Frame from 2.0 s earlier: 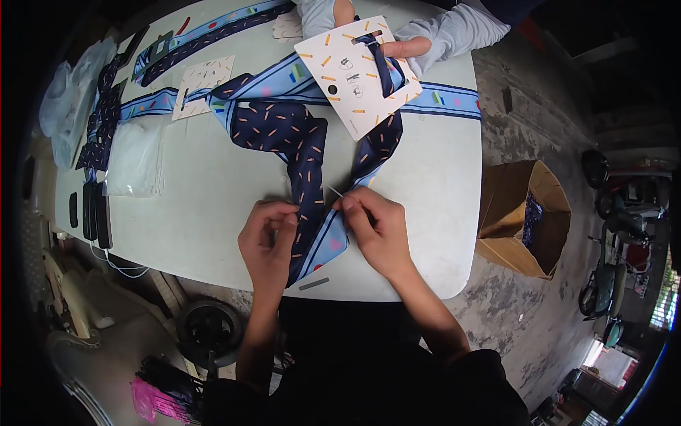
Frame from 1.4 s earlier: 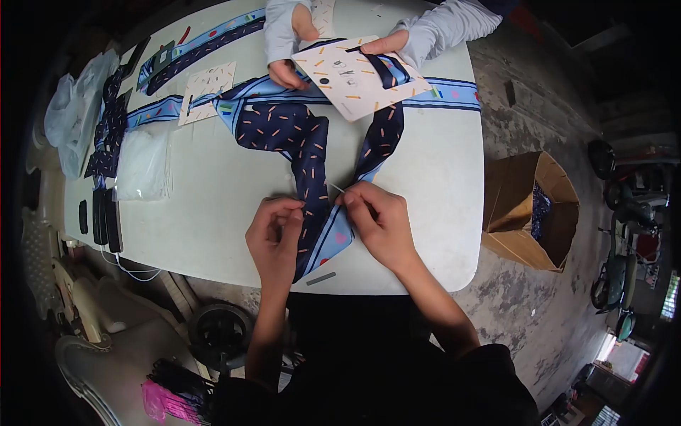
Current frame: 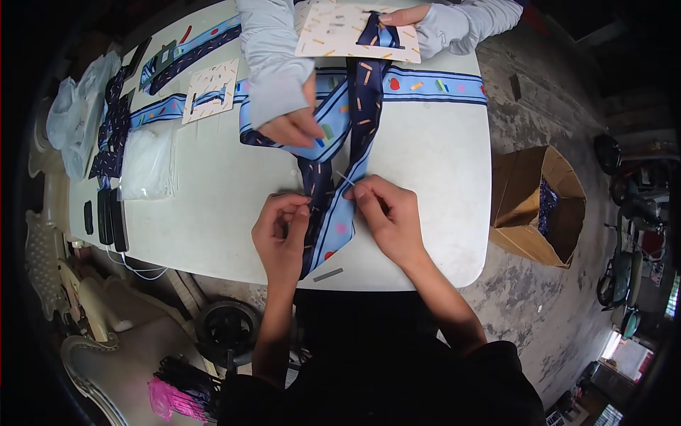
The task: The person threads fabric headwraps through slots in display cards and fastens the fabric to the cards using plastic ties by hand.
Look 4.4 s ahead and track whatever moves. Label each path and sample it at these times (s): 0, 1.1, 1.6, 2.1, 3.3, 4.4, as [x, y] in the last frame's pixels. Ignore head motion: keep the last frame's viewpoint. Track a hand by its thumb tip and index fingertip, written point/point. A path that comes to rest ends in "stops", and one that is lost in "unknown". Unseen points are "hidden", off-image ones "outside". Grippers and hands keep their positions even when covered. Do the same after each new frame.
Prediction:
clear plastic tie: [347, 179] [355, 185] [353, 187] [348, 191] [346, 193] [370, 182]
right hand: [362, 191]/[355, 199] [366, 199]/[355, 205] [364, 199]/[353, 205] [359, 202]/[351, 209] [357, 202]/[351, 208] [376, 192]/[362, 201]

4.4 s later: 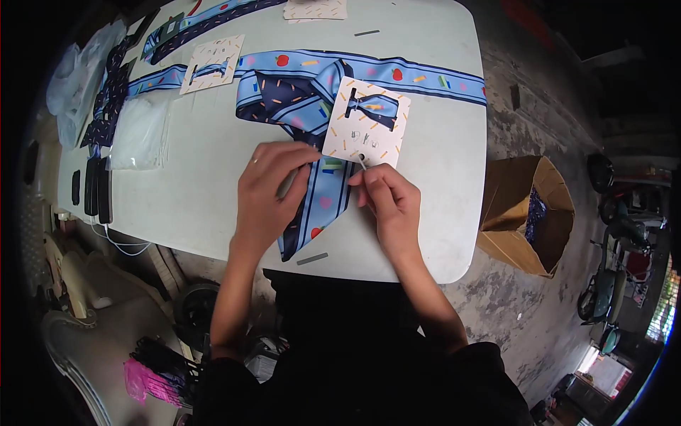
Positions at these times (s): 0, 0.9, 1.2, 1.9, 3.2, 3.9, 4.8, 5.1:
pencil-print display card: [367, 122] [351, 90] [325, 119] [281, 143] [315, 230] [364, 239] [335, 248] [337, 246]
navy and light blue fabric headwrap: [314, 133] [343, 169] [320, 204] [300, 221] [301, 245] [309, 180] [284, 167] [275, 160]
clear plastic tie: [364, 165] [425, 196] [351, 167] [353, 227] [366, 252] hidden hidden hidden
left hand: [303, 169]/[314, 153] [297, 71]/[289, 56] [278, 95]/[260, 71] [217, 116]/[212, 100] [270, 243]/[247, 232] [335, 251]/[322, 209] [332, 223]/[325, 205] [336, 223]/[331, 208]
right hand: [369, 175]/[355, 184] [430, 189]/[399, 188] [362, 192]/[350, 186] [344, 204]/[323, 226] [355, 210]/[334, 230] [355, 230]/[347, 215] [348, 229]/[339, 231] [349, 232]/[346, 235]

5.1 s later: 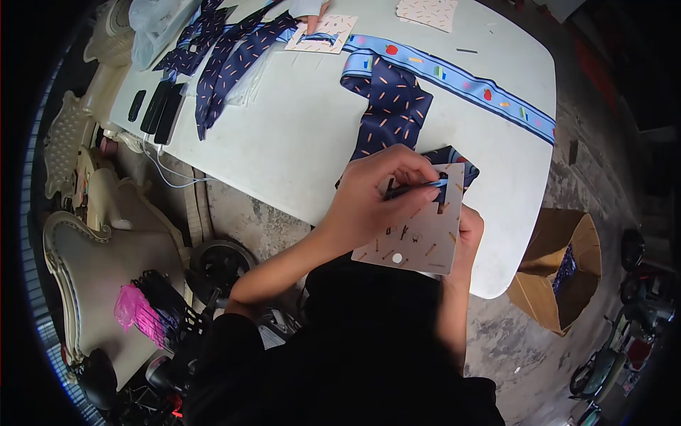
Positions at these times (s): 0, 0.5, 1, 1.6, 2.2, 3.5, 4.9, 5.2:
pencil-print display card: [415, 222] [424, 229] [416, 229] [418, 227] [425, 213] [445, 205] [429, 210] [430, 200]
navy and light blue fabric headwrap: [392, 122] [390, 127] [399, 131] [391, 132] [405, 129] [409, 140] [415, 129] [405, 150]
left hand: [428, 195]/[430, 180] [428, 210]/[437, 194] [421, 189]/[428, 168] [416, 174]/[414, 171] [413, 154]/[410, 151] [423, 181]/[433, 177] [429, 188]/[438, 181] [417, 181]/[432, 166]
right hand: [431, 211]/[425, 214] [433, 210]/[427, 202] [436, 205]/[423, 199] [440, 205]/[445, 195] [413, 270]/[433, 206] [460, 198]/[446, 189] [443, 197]/[436, 193] [452, 179]/[436, 189]

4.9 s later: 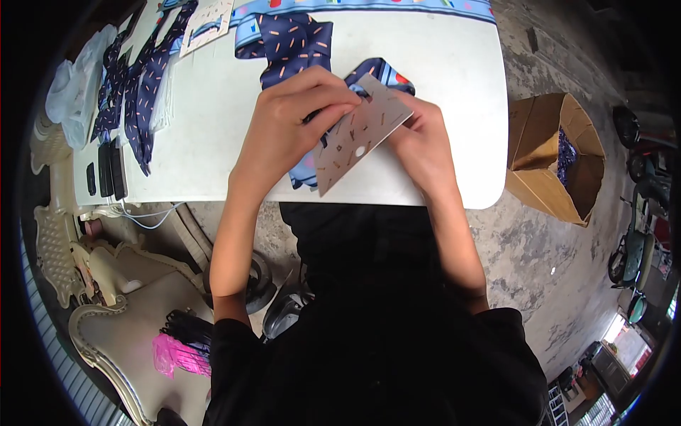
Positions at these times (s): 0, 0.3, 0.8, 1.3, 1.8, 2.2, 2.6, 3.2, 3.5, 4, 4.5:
pencil-print display card: [360, 133] [357, 122] [304, 90] [328, 69] [338, 82] [367, 83] [370, 84] [365, 84] [342, 109] [342, 109] [336, 118]
navy and light blue fabric headwrap: [303, 59] [305, 84] [288, 75] [269, 114] [270, 120] [269, 120] [270, 120] [269, 119] [268, 117] [267, 117] [268, 124]
clear plastic tie: hidden hidden [368, 122] [378, 120] [375, 118] [374, 112] [371, 111] [364, 107] [361, 106] [356, 103] [364, 115]
left hand: [347, 109]/[353, 98] [312, 107]/[315, 83] [343, 133]/[355, 105] [357, 104]/[368, 96] [358, 107]/[364, 99] [357, 101]/[360, 94] [359, 102]/[362, 95] [357, 101]/[360, 95] [354, 106]/[358, 93] [350, 120]/[346, 77] [353, 117]/[355, 102]
right hand: [371, 113]/[363, 111] [371, 90]/[358, 108] [375, 93]/[361, 110] [393, 115]/[375, 111] [370, 125]/[367, 112] [369, 123]/[365, 111] [368, 121]/[364, 108] [371, 115]/[368, 110] [375, 105]/[369, 106] [370, 118]/[367, 126] [373, 120]/[371, 128]

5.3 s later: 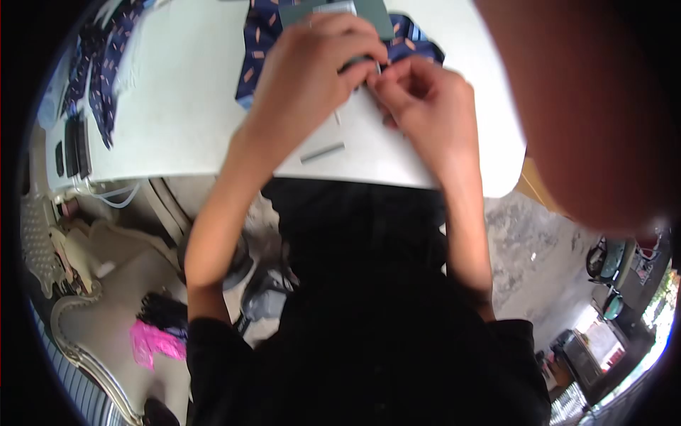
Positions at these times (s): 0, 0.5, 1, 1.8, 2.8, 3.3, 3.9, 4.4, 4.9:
pencil-print display card: [340, 21] [335, 16] [333, 8] [342, 22] [340, 25] [346, 35] outside [474, 21] [464, 33]
navy and light blue fabric headwrap: [261, 45] [270, 1] outside [269, 14] [261, 14] [272, 0] [319, 64] [358, 81] [380, 100]
clear plastic tie: [378, 69] [373, 62] [376, 62] [374, 59] [374, 58] [377, 61] [399, 0] hidden hidden
left hand: [363, 63]/[372, 52] [360, 60]/[366, 43] [369, 55]/[364, 43] [366, 53]/[365, 32] [368, 48]/[357, 23] [330, 25]/[342, 13] outside/[316, 1] [376, 26]/outside [411, 65]/[426, 16]
right hand: [377, 83]/[390, 91] [383, 92]/[391, 99] [380, 88]/[392, 95] [377, 84]/[390, 94] [381, 87]/[390, 98] [369, 96]/[405, 116] [344, 86]/[389, 32] [502, 49]/[470, 20] [519, 45]/[470, 27]

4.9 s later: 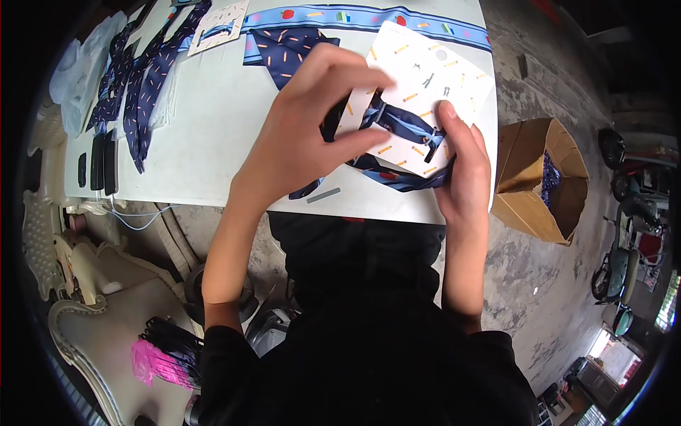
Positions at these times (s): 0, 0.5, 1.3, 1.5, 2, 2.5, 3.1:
pencil-print display card: [413, 101] [418, 93] [377, 29] stops
navy and light blue fabric headwrap: [356, 154] [396, 130] [331, 91] stops
left hand: [376, 130]/[382, 97] [372, 146]/[362, 121] [322, 115]/[320, 88] [306, 114]/[308, 96] [305, 113]/[310, 102] stops
right hand: [450, 101]/[421, 93] [434, 128]/[415, 129] [435, 129]/[425, 121] [461, 121]/[453, 120] stops

